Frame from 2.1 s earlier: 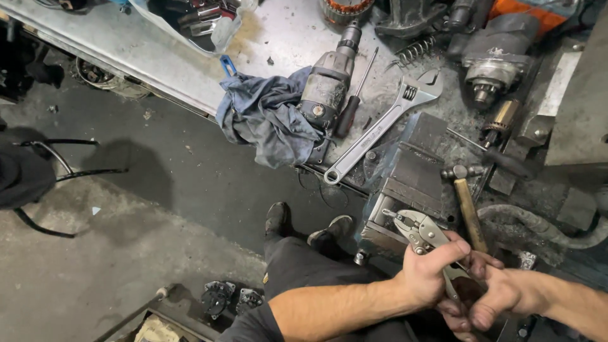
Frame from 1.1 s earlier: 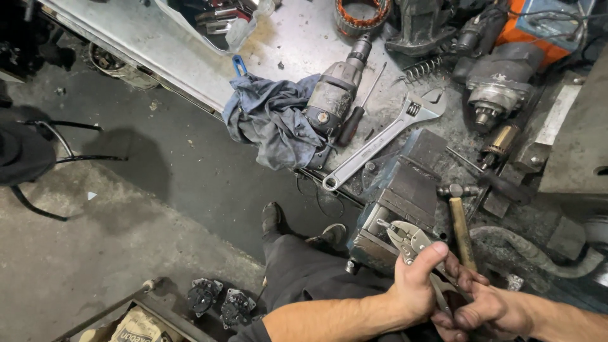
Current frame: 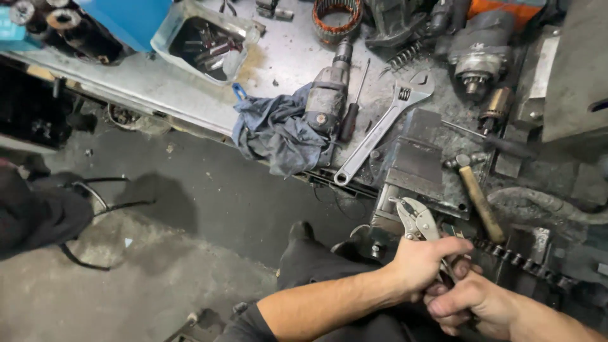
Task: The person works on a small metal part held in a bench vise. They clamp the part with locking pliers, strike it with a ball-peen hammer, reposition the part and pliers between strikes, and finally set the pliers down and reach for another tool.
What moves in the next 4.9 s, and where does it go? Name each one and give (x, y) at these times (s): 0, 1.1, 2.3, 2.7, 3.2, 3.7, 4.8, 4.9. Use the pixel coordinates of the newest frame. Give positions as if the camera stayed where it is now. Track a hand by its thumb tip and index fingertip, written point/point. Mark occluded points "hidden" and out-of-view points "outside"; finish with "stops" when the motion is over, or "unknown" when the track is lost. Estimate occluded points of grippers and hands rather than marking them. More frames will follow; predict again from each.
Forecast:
silver locking pliers: (429, 239) (348, 241) (357, 214) (359, 203) (357, 169) (382, 147) (339, 182) (339, 184)
small bent metal rod: (394, 200) (372, 219) (385, 198) (393, 191) hidden hidden hidden hidden
left hand: (465, 242)/(460, 258) (356, 273)/(342, 263) (327, 260)/(330, 220) (321, 219)/(335, 184) (339, 158)/(351, 149) (384, 126)/(380, 124) (331, 198)/(320, 178) (332, 199)/(320, 179)
right hand: (435, 308)/(445, 294) (302, 251)/(313, 256) (358, 197)/(340, 204) (362, 184)/(342, 186) (344, 212)/(330, 205) (432, 223)/(428, 215) (434, 199)/(452, 188) (429, 207)/(447, 194)

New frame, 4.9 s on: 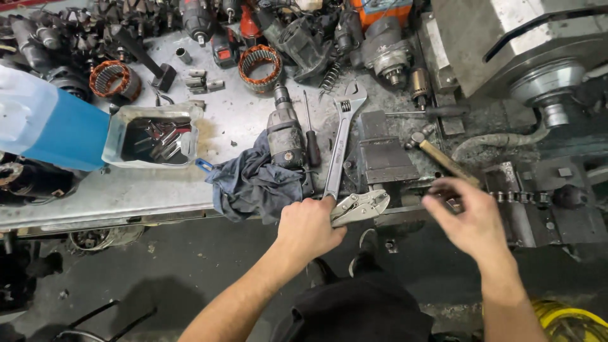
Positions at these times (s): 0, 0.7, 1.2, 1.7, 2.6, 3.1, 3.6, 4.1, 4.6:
silver locking pliers: (342, 212) (374, 241) (435, 246) (437, 205) (431, 237) (365, 244) (341, 209) (384, 161) (414, 151)
left hand: (342, 228)/(324, 214) (388, 270)/(359, 243) (378, 317)/(375, 301) (352, 312)/(351, 306) (472, 303)/(474, 272) (375, 268)/(363, 269) (303, 185)/(294, 201) (388, 196)/(358, 158) (425, 196)/(402, 161)
right hand: (426, 200)/(434, 183) (378, 230)/(366, 225) (398, 237)/(411, 212) (445, 212)/(420, 187) (397, 241)/(416, 211) (388, 240)/(409, 197) (331, 236)/(339, 221) (361, 154)/(370, 157) (407, 140)/(423, 93)

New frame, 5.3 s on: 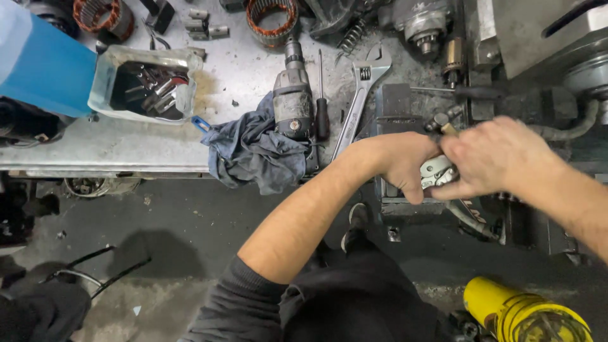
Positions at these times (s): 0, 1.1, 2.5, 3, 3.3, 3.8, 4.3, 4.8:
silver locking pliers: (448, 166) (390, 230) (378, 258) (319, 293) (318, 301) (318, 307) (319, 316) (315, 292)
small bent metal rod: hidden hidden (373, 211) (355, 257) (362, 288) (364, 310) (360, 323) (365, 286)
left hand: (414, 198)/(433, 175) (338, 223)/(334, 225) (379, 299)/(391, 262) (329, 320)/(329, 302) (314, 321)/(321, 298) (305, 320)/(312, 305) (303, 322)/(305, 310) (321, 312)/(310, 301)
right hand: (439, 202)/(472, 159) (397, 212)/(378, 216) (382, 261)/(377, 242) (372, 289)/(384, 259) (374, 295)/(365, 294) (376, 317)/(376, 310) (362, 333)/(361, 319) (357, 308)/(362, 285)

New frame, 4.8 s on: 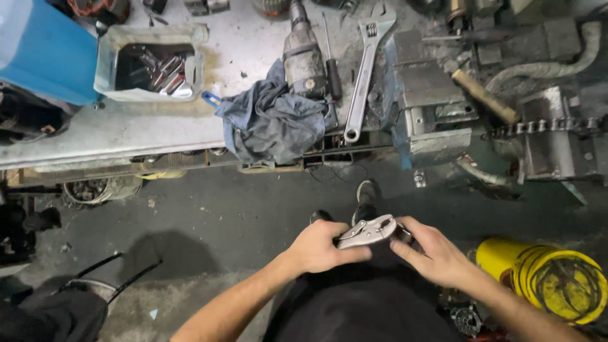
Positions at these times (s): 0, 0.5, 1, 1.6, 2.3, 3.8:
silver locking pliers: (351, 237) (351, 172) (335, 138) (287, 113) (251, 93) (209, 117)
small bent metal rod: (400, 226) (341, 122) (324, 95) hidden hidden (249, 113)
left hand: (361, 252)/(346, 249) (357, 180)/(354, 177) (340, 162)/(344, 126) (285, 136)/(283, 101) (240, 110)/(257, 75) (188, 115)/(216, 132)
right hand: (394, 250)/(394, 231) (348, 222)/(352, 200) (343, 180)/(340, 160) (283, 150)/(284, 124) (242, 130)/(251, 107) (242, 129)/(256, 120)

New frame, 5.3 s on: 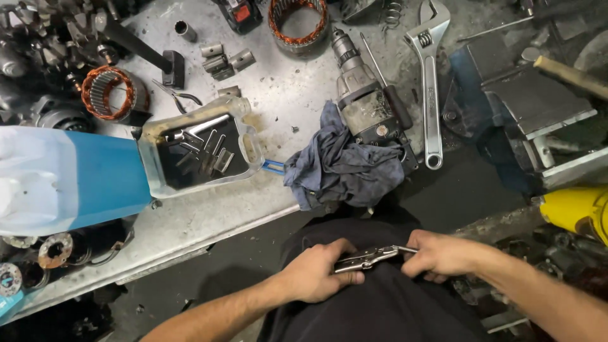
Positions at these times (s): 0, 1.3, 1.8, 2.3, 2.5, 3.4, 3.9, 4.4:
silver locking pliers: (353, 262) (296, 160) (294, 126) (305, 125) (313, 125) (302, 139) stops
small bent metal rod: (408, 250) (408, 151) (393, 131) (598, 146) (586, 131) hidden hidden (557, 132)
left hand: (361, 278)/(353, 254) (302, 157)/(308, 142) (297, 128)/(288, 126) (317, 127)/(301, 119) (329, 122)/(311, 111) (328, 156)/(323, 152) (338, 188)/(334, 182) (567, 165)/(568, 138)
right hand: (408, 271)/(419, 266) (399, 160)/(409, 174) (409, 140)/(410, 130) (601, 151)/outside (582, 142)/(603, 115) (572, 163)/(556, 152) (537, 165)/(555, 163) (559, 151)/(574, 121)

